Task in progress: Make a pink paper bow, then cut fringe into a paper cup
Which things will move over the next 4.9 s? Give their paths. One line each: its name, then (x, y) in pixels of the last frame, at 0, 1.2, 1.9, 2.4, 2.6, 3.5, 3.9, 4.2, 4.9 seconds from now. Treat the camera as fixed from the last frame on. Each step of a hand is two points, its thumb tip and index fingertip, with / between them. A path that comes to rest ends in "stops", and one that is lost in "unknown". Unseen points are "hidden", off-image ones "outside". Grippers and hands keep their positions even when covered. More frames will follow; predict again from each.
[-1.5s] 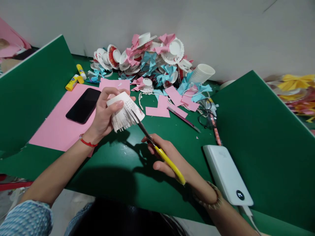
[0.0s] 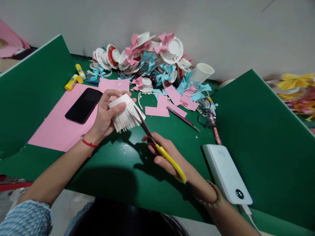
fringed white paper cup: (127, 113) (128, 115) (128, 116) (131, 118) (131, 119) (132, 120) (132, 120) (132, 120) (123, 111)
left hand: (127, 106)/(120, 98) (126, 104)/(120, 102) (128, 106)/(122, 104) (131, 107)/(125, 105) (132, 109)/(126, 107) (134, 110)/(127, 108) (134, 110)/(127, 108) (134, 110)/(127, 108) (120, 95)/(115, 100)
right hand: (156, 161)/(145, 145) (150, 153)/(147, 150) (147, 151)/(148, 151) (146, 148)/(151, 153) (147, 149)/(148, 151) (146, 146)/(152, 153) (145, 146)/(153, 153) (145, 146)/(153, 153) (149, 163)/(144, 147)

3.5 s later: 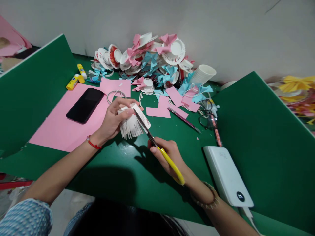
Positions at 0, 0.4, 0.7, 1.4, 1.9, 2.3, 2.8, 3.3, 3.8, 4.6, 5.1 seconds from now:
fringed white paper cup: (133, 121) (133, 120) (133, 120) (124, 111) (124, 112) (126, 110) (125, 111) (129, 114) stops
left hand: (136, 111)/(129, 108) (136, 111)/(129, 108) (135, 110)/(129, 109) (122, 96)/(117, 100) (121, 96)/(115, 104) (128, 102)/(120, 97) (126, 99)/(118, 97) (130, 104)/(122, 99) (130, 104)/(123, 99) (127, 101)/(122, 100) (127, 101)/(122, 101)
right hand: (147, 147)/(153, 154) (147, 147)/(154, 154) (146, 147)/(154, 154) (151, 164)/(145, 147) (152, 159)/(146, 147) (152, 158)/(145, 147) (155, 170)/(146, 149) (155, 168)/(147, 149) (156, 167)/(147, 149) (155, 160)/(146, 150) (153, 157)/(147, 151)

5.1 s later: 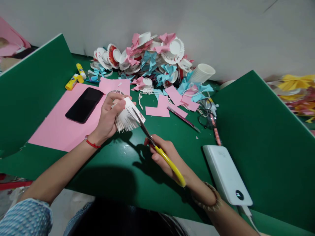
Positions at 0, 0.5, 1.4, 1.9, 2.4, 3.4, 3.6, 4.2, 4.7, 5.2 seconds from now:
fringed white paper cup: (128, 115) (128, 115) (129, 115) (131, 118) (131, 118) (125, 111) (123, 110) (121, 107) (122, 108) (124, 109)
yellow-handled scissors: (157, 149) (157, 149) (156, 148) (156, 148) (156, 148) (149, 136) (148, 136) (154, 136) stops
left hand: (126, 101)/(121, 100) (125, 101)/(121, 100) (127, 102)/(122, 102) (130, 106)/(126, 105) (131, 106)/(126, 105) (124, 100)/(118, 99) (122, 97)/(115, 98) (119, 94)/(112, 95) (120, 96)/(114, 95) (121, 97)/(115, 96)
right hand: (152, 156)/(146, 150) (149, 153)/(147, 151) (144, 148)/(149, 154) (145, 146)/(148, 153) (145, 146)/(150, 155) (137, 135)/(146, 143) (137, 141)/(140, 138) (149, 146)/(143, 138) (147, 144)/(144, 139) (144, 142)/(147, 141)

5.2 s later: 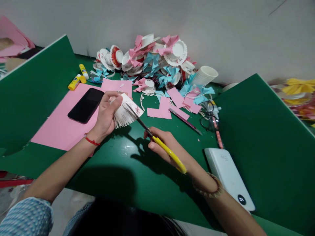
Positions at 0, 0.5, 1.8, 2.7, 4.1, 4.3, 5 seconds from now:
left hand: (124, 98)/(118, 97) (123, 98)/(117, 97) (127, 102)/(124, 103) (129, 103)/(124, 103) (126, 101)/(119, 98) (126, 101)/(119, 99) (125, 100)/(121, 99)
right hand: (146, 144)/(148, 143) (144, 142)/(150, 143) (142, 139)/(149, 145) (141, 140)/(151, 146) (152, 145)/(148, 141) (151, 144)/(149, 143) (150, 143)/(149, 142)

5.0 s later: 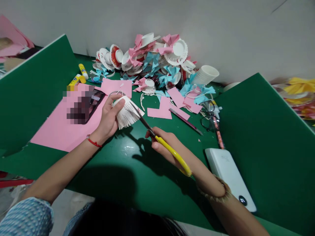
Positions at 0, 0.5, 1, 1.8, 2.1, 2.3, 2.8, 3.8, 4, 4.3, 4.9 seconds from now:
right hand: (150, 145)/(150, 142) (155, 153)/(148, 143) (155, 153)/(147, 142) (154, 150)/(148, 143) (156, 149)/(150, 144) (156, 149)/(150, 144) (153, 148)/(152, 146) (145, 143)/(153, 147) (145, 144)/(153, 147) stops

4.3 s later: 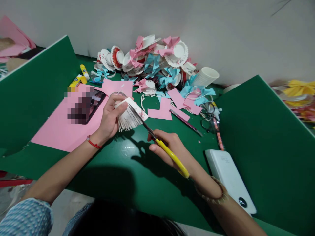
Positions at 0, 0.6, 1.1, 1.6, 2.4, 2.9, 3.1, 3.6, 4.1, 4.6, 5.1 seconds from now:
fringed white paper cup: (130, 114) (131, 116) (131, 116) (133, 116) (133, 116) (133, 116) (133, 116) (132, 112) (138, 106) stops
yellow-handled scissors: (158, 141) (158, 141) (158, 141) (159, 142) (159, 143) (159, 142) (159, 142) (159, 144) (163, 143) (164, 140) (165, 139)
left hand: (129, 103)/(123, 101) (130, 104)/(125, 102) (130, 104)/(125, 103) (133, 107)/(128, 104) (132, 108)/(128, 104) (132, 108)/(128, 104) (132, 108)/(128, 104) (131, 104)/(125, 97) (144, 96)/(134, 90) stops
right hand: (144, 146)/(151, 146) (145, 147)/(150, 145) (149, 149)/(151, 146) (151, 144)/(150, 147) (148, 143)/(154, 149) (146, 144)/(154, 150) (146, 144)/(154, 149) (149, 159)/(145, 144) (155, 156)/(148, 143) (157, 152)/(150, 140) (159, 151)/(151, 139)

